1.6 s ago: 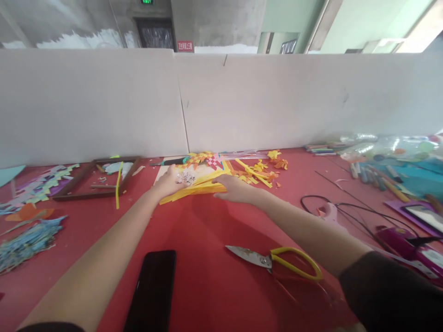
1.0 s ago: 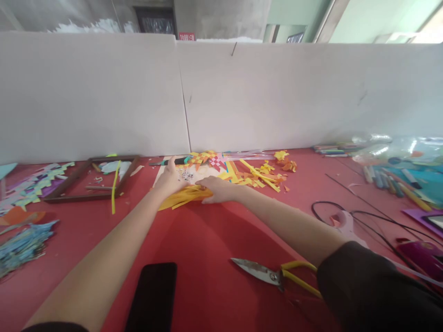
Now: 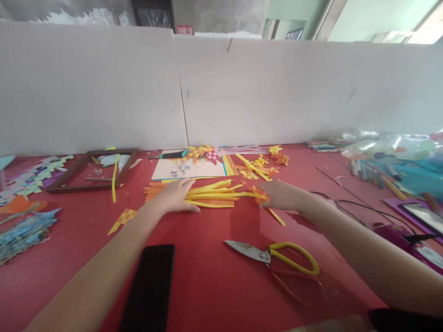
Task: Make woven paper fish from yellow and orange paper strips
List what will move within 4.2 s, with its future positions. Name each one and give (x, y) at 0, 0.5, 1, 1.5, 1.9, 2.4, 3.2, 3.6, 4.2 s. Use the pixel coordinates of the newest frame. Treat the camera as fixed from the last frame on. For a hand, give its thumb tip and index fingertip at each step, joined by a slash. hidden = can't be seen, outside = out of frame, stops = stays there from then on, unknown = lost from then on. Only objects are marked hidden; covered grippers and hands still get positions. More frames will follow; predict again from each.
bundle of yellow paper strips: (199, 193) (200, 197) (200, 203) (199, 204) (199, 203) (198, 203) (197, 202) (198, 204) (205, 205)
bundle of orange paper strips: (194, 200) (192, 204) (166, 206) (161, 206) (162, 205) (160, 205) (159, 205) (158, 209) (202, 210)
partly woven paper fish with long ends: (259, 196) (248, 189) (250, 196) (260, 197) (260, 197) (260, 197) (255, 194) (260, 191) (269, 186)
pile of yellow and orange paper scraps: (256, 167) (256, 167) (256, 167) (260, 163) (264, 158) (264, 159) (268, 161) stops
left hand: (200, 210)/(195, 182) (197, 208)/(196, 191) (198, 210)/(199, 201) (197, 210)/(200, 200) (196, 211)/(200, 200) (196, 210)/(200, 198) (197, 209)/(197, 197) (210, 214)/(195, 199) (212, 220)/(206, 196)
right hand: (262, 202)/(257, 195) (260, 194)/(246, 186) (255, 195)/(246, 188) (245, 173)/(244, 168) (244, 168)/(243, 162) (263, 171)/(263, 166) (258, 196)/(253, 193) unknown

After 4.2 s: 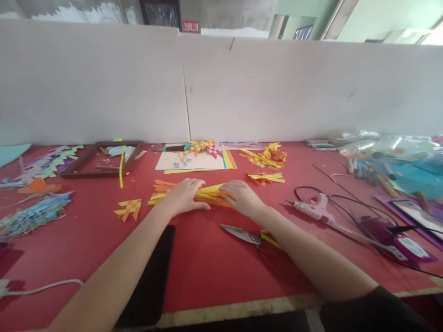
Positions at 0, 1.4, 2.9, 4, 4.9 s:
left hand: (209, 207)/(205, 186) (207, 197)/(205, 194) (204, 199)/(204, 196) (204, 195)/(207, 191) (206, 203)/(205, 204)

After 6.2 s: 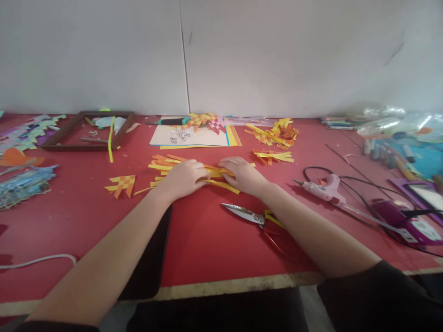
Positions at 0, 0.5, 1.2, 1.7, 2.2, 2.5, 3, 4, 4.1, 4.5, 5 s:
bundle of yellow paper strips: (208, 172) (208, 176) (208, 178) (208, 178) (209, 180) (212, 181) stops
left hand: (209, 181)/(207, 181) (208, 180)/(210, 173) (206, 182)/(212, 171) (207, 183)/(213, 173) (206, 181)/(209, 178) (205, 181)/(208, 181) stops
right hand: (224, 174)/(218, 166) (224, 177)/(215, 166) (226, 176)/(220, 173) (226, 179)/(220, 178) (222, 182)/(222, 183) (226, 175)/(224, 171) (227, 180)/(220, 174) (228, 176)/(221, 171) (228, 175)/(221, 171) (229, 175)/(223, 172) (231, 175)/(221, 168)

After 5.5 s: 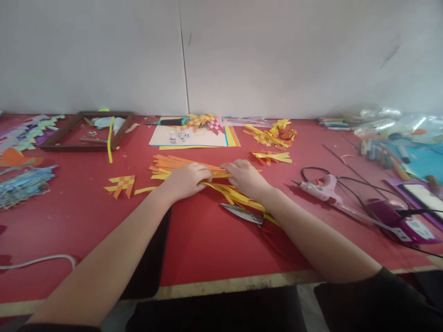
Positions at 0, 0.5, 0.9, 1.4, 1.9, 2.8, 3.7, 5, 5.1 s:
bundle of yellow paper strips: (212, 185) (212, 183) (211, 182) (211, 184) (211, 183) (212, 182) (211, 182) (194, 163) (197, 171)
left hand: (204, 183)/(208, 184) (203, 182)/(208, 182) (204, 182)/(206, 182) (203, 182)/(207, 182) (204, 183)/(207, 182) (204, 183)/(205, 184) (203, 181)/(212, 176) (202, 156)/(206, 151) (203, 154)/(209, 147)
right hand: (231, 176)/(221, 168) (227, 175)/(219, 170) (220, 184)/(219, 173) (225, 175)/(223, 178) (229, 176)/(220, 176) (237, 177)/(230, 173) (219, 188)/(219, 185) (242, 172)/(242, 173) (229, 167)/(232, 169)

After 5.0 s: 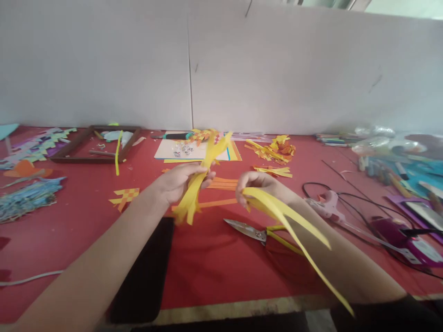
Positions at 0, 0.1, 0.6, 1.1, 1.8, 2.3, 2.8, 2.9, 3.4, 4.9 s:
bundle of yellow paper strips: (199, 179) (202, 187) (215, 214) (221, 215) (216, 210) (220, 207) (215, 209) (215, 209) (216, 227) (218, 230)
left hand: (207, 171)/(210, 167) (208, 170)/(213, 164) (223, 190)/(224, 189) (223, 186)/(229, 184) (216, 187)/(219, 177) (215, 186)/(215, 171) (207, 184)/(207, 171) (209, 184)/(208, 172) (228, 204)/(231, 199) (213, 184)/(220, 181)
right hand: (246, 190)/(245, 190) (233, 184)/(235, 186) (224, 190)/(225, 191) (221, 192)/(220, 196) (217, 201)/(218, 201) (216, 198)/(221, 201) (222, 203)/(224, 214) (223, 195)/(225, 209) (226, 184)/(230, 184) (220, 196)/(219, 193)

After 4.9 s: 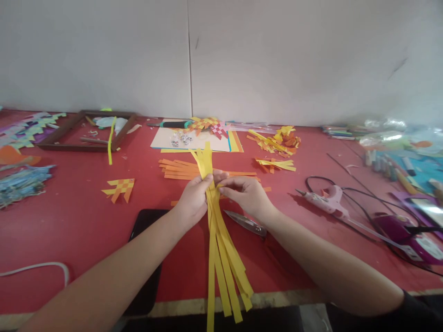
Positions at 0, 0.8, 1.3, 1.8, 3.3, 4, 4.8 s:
bundle of yellow paper strips: (217, 224) (205, 232) (208, 237) (206, 238) stops
left hand: (212, 175)/(220, 173) (213, 179)/(218, 179) (221, 184)/(224, 183) (225, 181)/(230, 187) (221, 181)/(224, 186) stops
right hand: (219, 189)/(218, 186) (247, 164)/(248, 165) (226, 181)/(230, 181) (226, 179)/(229, 178) (232, 175)/(233, 172) (230, 179)/(230, 175) (228, 180)/(228, 180)

